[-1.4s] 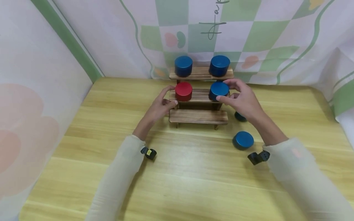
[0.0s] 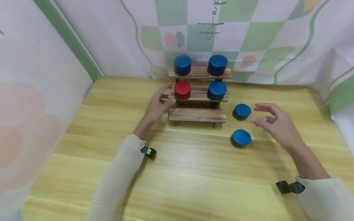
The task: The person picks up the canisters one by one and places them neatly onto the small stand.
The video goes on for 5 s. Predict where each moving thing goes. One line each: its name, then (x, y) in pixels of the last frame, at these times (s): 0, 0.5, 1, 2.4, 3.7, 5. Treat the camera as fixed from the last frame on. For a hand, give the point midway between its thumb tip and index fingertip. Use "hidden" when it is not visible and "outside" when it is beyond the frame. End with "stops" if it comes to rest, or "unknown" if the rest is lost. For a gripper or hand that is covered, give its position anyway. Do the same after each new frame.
blue round canister: (241, 138) (241, 138) (241, 138) (241, 138) (209, 119) (184, 111)
left hand: (181, 92) (174, 97) (177, 105) (182, 113) stops
right hand: (262, 111) (271, 129) (273, 134) (249, 135) (216, 117) (192, 110)

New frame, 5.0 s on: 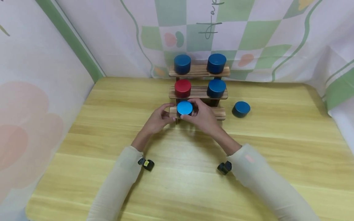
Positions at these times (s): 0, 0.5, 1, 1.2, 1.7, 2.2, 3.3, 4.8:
blue round canister: (241, 109) (241, 109) (241, 109) (241, 109) (241, 109) (242, 109) (236, 109) (215, 109)
right hand: (192, 109) (190, 108) (209, 110) (227, 109) (256, 106) (251, 108) (242, 107) (224, 107)

